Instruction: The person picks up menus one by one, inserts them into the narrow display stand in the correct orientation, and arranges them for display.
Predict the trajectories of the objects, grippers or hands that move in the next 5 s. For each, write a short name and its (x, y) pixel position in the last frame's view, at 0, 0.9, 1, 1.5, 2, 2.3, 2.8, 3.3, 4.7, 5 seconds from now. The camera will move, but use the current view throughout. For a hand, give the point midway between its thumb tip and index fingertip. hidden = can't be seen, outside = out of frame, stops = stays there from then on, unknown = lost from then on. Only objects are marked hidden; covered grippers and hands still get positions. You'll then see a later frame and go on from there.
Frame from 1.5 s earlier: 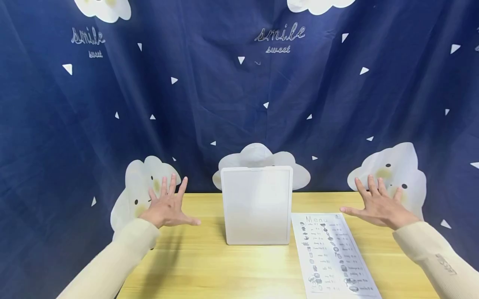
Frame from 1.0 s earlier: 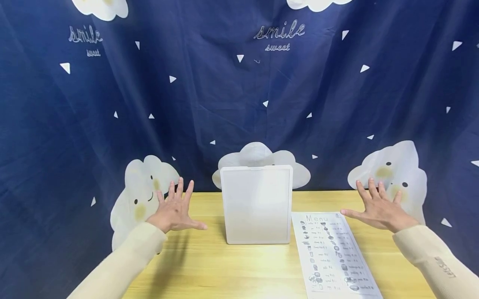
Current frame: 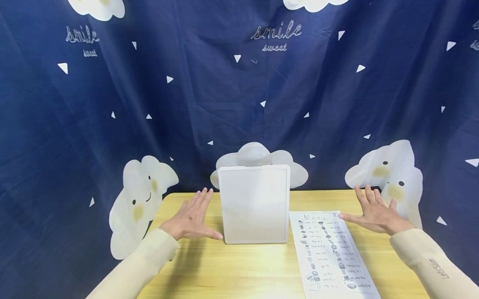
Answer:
left hand: (215, 213) (235, 219) (236, 219) (246, 220) (256, 223) (261, 225) (270, 227) (275, 231) (288, 245) (291, 247)

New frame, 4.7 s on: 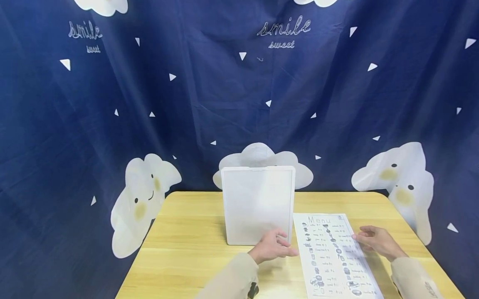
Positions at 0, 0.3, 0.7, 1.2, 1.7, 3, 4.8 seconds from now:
white paper menu sheet: (334, 252) (334, 252) (334, 252) (334, 252) (334, 251) (331, 254) (331, 241)
left hand: (292, 248) (294, 251) (298, 255) (301, 262) (302, 265) (302, 265) (296, 259)
right hand: (358, 233) (359, 236) (359, 239) (358, 247) (358, 253) (353, 255) (357, 243)

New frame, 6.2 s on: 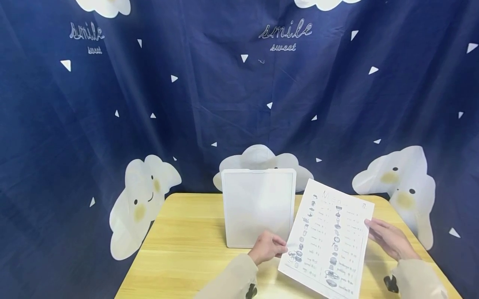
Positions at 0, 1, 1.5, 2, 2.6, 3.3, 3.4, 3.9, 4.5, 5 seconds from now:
white paper menu sheet: (328, 238) (324, 229) (321, 222) (315, 214) (310, 204) (306, 195) (304, 193) (301, 184) (296, 173) (294, 165)
left hand: (287, 252) (280, 238) (276, 232) (271, 224) (265, 215) (258, 205) (257, 203) (252, 194) (248, 184) (245, 177)
right hand: (363, 222) (367, 210) (367, 203) (364, 197) (360, 188) (353, 175) (352, 173) (349, 163) (347, 153) (342, 143)

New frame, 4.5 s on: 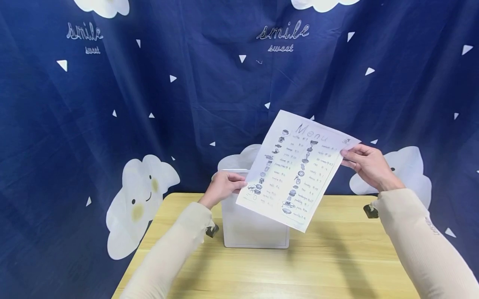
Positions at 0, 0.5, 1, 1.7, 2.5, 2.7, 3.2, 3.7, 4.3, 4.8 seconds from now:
white paper menu sheet: (293, 173) (291, 165) (281, 157) (274, 142) (271, 123) stops
left hand: (246, 184) (242, 176) (234, 168) (228, 156) (221, 134) (221, 133) (220, 134) (220, 134) (222, 137) (224, 144)
right hand: (343, 153) (338, 143) (328, 132) (323, 116) (327, 96) (327, 92) (325, 90) (324, 90) (324, 93) (322, 96)

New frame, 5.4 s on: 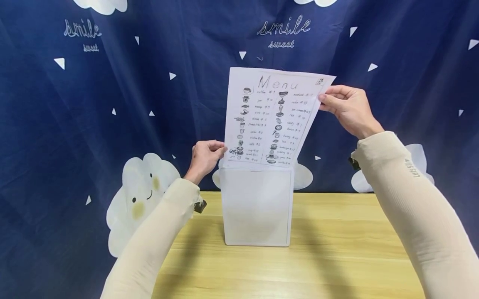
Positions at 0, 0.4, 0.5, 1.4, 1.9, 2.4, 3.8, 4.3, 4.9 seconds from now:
white paper menu sheet: (268, 124) (266, 125) (266, 124) (266, 121) (266, 123) (261, 127) (259, 129) (258, 131) (258, 135)
right hand: (319, 95) (315, 92) (314, 92) (314, 93) (313, 95) (309, 86) (303, 80) (302, 82) (300, 85)

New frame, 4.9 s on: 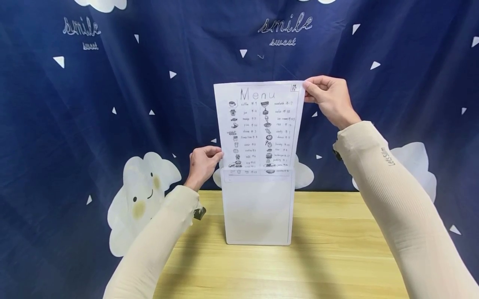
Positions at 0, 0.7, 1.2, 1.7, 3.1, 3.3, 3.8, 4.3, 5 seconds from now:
white paper menu sheet: (259, 135) (258, 136) (259, 138) (259, 138) (259, 141) (259, 142) (259, 143) (259, 146) (259, 148)
left hand: (221, 152) (220, 146) (219, 131) (216, 102) (214, 97) (214, 98) (215, 102) (217, 105) (216, 107)
right hand: (302, 84) (302, 86) (302, 87) (302, 88) (300, 93) (300, 94) (299, 97) (298, 99) (298, 102)

